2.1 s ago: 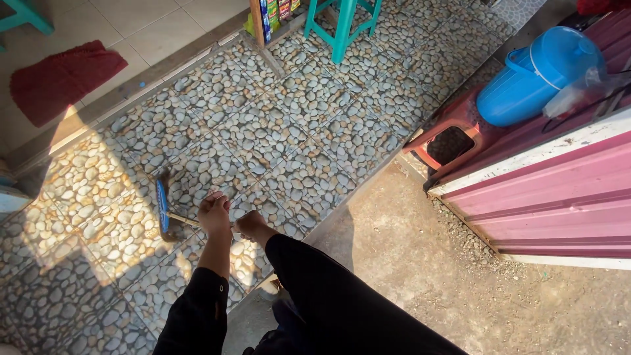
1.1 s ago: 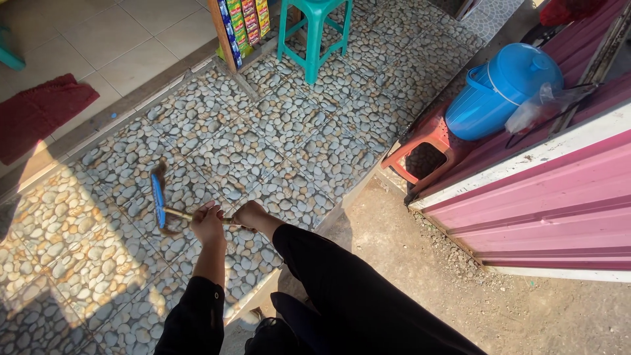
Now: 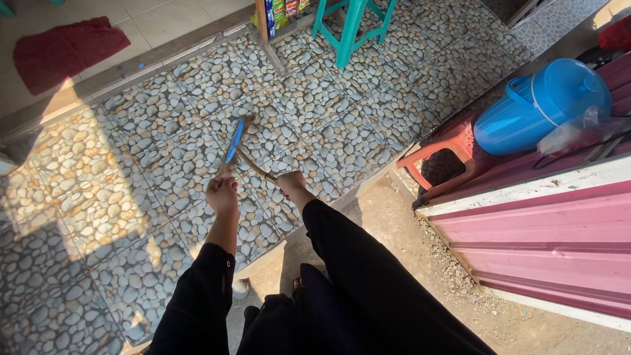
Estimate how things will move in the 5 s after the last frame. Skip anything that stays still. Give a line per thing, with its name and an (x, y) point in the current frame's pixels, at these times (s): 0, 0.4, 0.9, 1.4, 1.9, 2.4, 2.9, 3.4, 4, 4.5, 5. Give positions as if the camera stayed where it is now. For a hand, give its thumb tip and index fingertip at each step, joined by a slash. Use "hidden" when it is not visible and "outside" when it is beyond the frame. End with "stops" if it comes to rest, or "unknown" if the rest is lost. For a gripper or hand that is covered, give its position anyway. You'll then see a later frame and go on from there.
broom with blue head and wooden handle: (241, 154) (173, 197) (225, 182) (246, 158) (153, 283) (233, 205) (200, 225) (194, 270) (272, 172) (177, 314) (270, 237)
left hand: (231, 178)/(228, 175) (224, 180)/(220, 178) (225, 215)/(224, 212) (231, 229)/(231, 224) (209, 252)/(207, 248) (217, 240)/(216, 235) (231, 233)/(230, 226) (223, 261)/(221, 256) (247, 235)/(246, 230) (242, 268)/(242, 263) (240, 267)/(238, 263)
right hand: (276, 184)/(277, 189) (240, 210)/(241, 212) (275, 196)/(279, 201) (280, 204)/(284, 199) (227, 274)/(229, 277) (289, 206)/(289, 208) (268, 237)/(265, 233) (265, 255)/(263, 254) (321, 196)/(320, 191) (255, 287)/(264, 287) (329, 224)/(331, 227)

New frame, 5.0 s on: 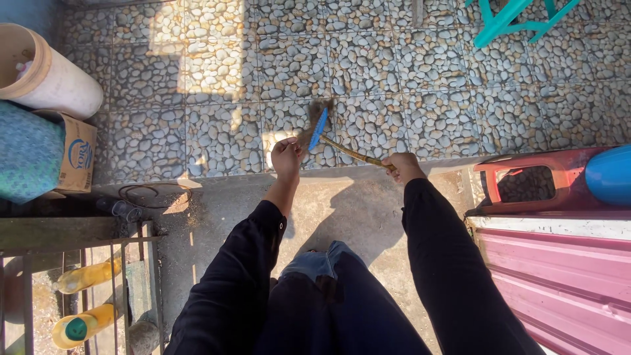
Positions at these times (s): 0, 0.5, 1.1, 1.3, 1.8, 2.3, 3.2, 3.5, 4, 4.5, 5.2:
broom with blue head and wooden handle: (327, 141) (320, 98) (286, 159) (333, 155) (378, 125) (316, 146) (397, 120) (314, 117) (389, 136) (491, 166) (321, 101)
left hand: (294, 143)/(295, 139) (323, 136)/(325, 132) (307, 165)/(308, 162) (327, 165)/(329, 162) (368, 159)/(370, 156) (333, 166)/(335, 163) (406, 170)/(409, 168) (356, 156)/(359, 152) (355, 166)/(357, 163) (439, 185)/(443, 183) (356, 136)/(357, 133)
right hand: (384, 160)/(383, 164) (366, 134)/(365, 132) (344, 184)/(344, 185) (388, 181)/(388, 183) (423, 175)/(420, 169) (355, 187)/(354, 186) (409, 186)/(410, 184) (355, 169)/(352, 175) (402, 184)/(401, 189) (456, 215)/(462, 218) (354, 150)/(349, 156)

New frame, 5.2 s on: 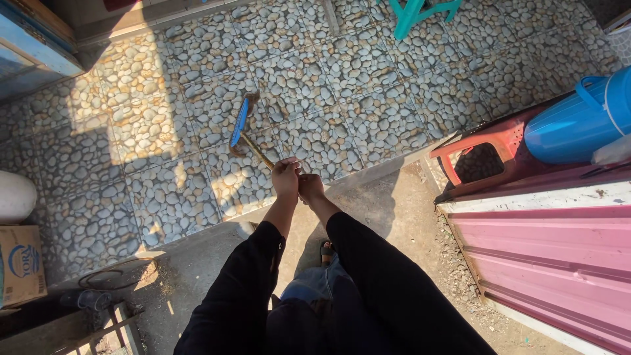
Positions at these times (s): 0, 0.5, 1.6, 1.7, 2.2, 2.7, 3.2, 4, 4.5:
broom with blue head and wooden handle: (246, 140) (255, 130) (380, 123) (340, 110) (201, 97) (295, 92) (402, 142) (199, 104) (312, 110)
left hand: (294, 163)/(294, 159) (282, 154)/(283, 151) (359, 142)/(361, 137) (339, 141)/(340, 137) (231, 120)/(232, 117) (276, 123)/(279, 121) (343, 133)/(346, 130) (246, 123)/(247, 119) (280, 143)/(283, 141)
right hand: (295, 178)/(292, 185) (296, 161)/(295, 163) (361, 181)/(367, 181) (333, 170)/(338, 171) (230, 138)/(236, 144) (318, 143)/(318, 143) (382, 179)/(376, 183) (242, 147)/(243, 155) (329, 156)/(328, 157)

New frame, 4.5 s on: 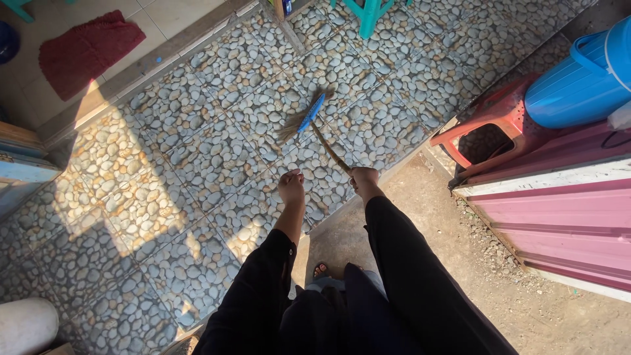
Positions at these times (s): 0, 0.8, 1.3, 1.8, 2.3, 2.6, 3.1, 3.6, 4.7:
broom with blue head and wooden handle: (317, 130) (414, 113) (226, 173) (277, 146) (417, 122) (398, 109) (245, 155) (280, 130) (197, 131)
left hand: (296, 174)/(298, 170) (351, 156)/(352, 152) (301, 194)/(299, 189) (321, 183)/(322, 183) (420, 164)/(409, 160) (412, 160)/(404, 157) (314, 182)/(310, 175) (343, 165)/(340, 160) (266, 160)/(269, 154)
right hand: (349, 171)/(348, 172) (392, 172)/(398, 174) (305, 195)/(299, 199) (325, 187)/(319, 190) (413, 166)/(410, 173) (408, 168)/(406, 169) (320, 185)/(312, 186) (349, 167)/(343, 167) (275, 165)/(270, 166)

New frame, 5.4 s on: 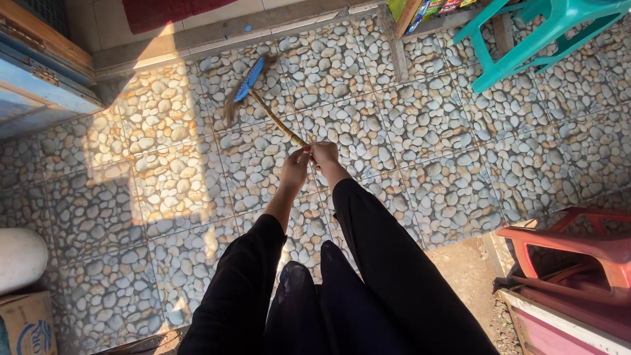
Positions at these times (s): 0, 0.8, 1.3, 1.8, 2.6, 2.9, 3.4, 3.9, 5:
broom with blue head and wooden handle: (256, 97) (406, 144) (383, 149) (416, 160) outside (538, 202) (463, 226) (628, 302) (549, 271)
left hand: (305, 152)/(306, 148) (391, 201)/(392, 195) (407, 225)/(408, 217) (433, 221)/(435, 214) (541, 264)/(541, 256) (514, 257)/(515, 251) (462, 257)/(464, 252) (510, 293)/(513, 287) (479, 250)/(483, 244)
right hand: (310, 147)/(306, 148) (425, 221)/(423, 223) (407, 239)/(404, 230) (453, 221)/(450, 220) (598, 293)/(592, 299) (535, 283)/(531, 273) (493, 298)/(490, 297) (585, 349)/(583, 349) (539, 309)/(531, 325)

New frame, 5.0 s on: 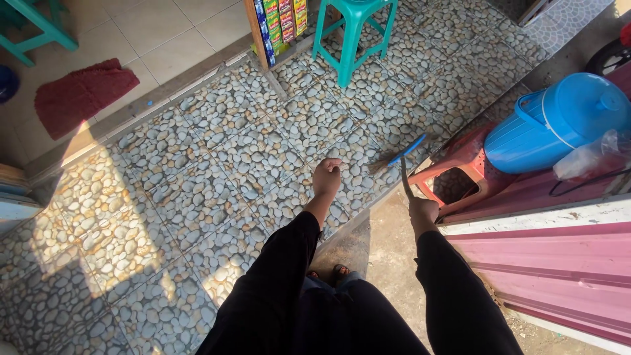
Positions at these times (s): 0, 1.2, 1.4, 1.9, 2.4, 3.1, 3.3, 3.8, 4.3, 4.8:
broom with blue head and wooden handle: (403, 165) (339, 149) (392, 133) (235, 166) (312, 172) (387, 121) (322, 141) (343, 141) (452, 116) (371, 100)
left hand: (335, 165)/(338, 161) (291, 165)/(294, 160) (303, 159)/(305, 154) (285, 156)/(286, 151) (304, 160)/(304, 157) (374, 145)/(376, 141) (376, 139)/(378, 135) (374, 139)/(377, 135) (408, 130)/(411, 125) (392, 124)/(394, 120)
right hand: (410, 195)/(411, 209) (373, 186)/(374, 194) (385, 174)/(387, 181) (286, 196)/(287, 197) (369, 192)/(373, 197) (407, 168)/(412, 167) (379, 173)/(377, 175) (407, 163)/(409, 167) (487, 127)/(493, 127) (438, 127)/(433, 126)

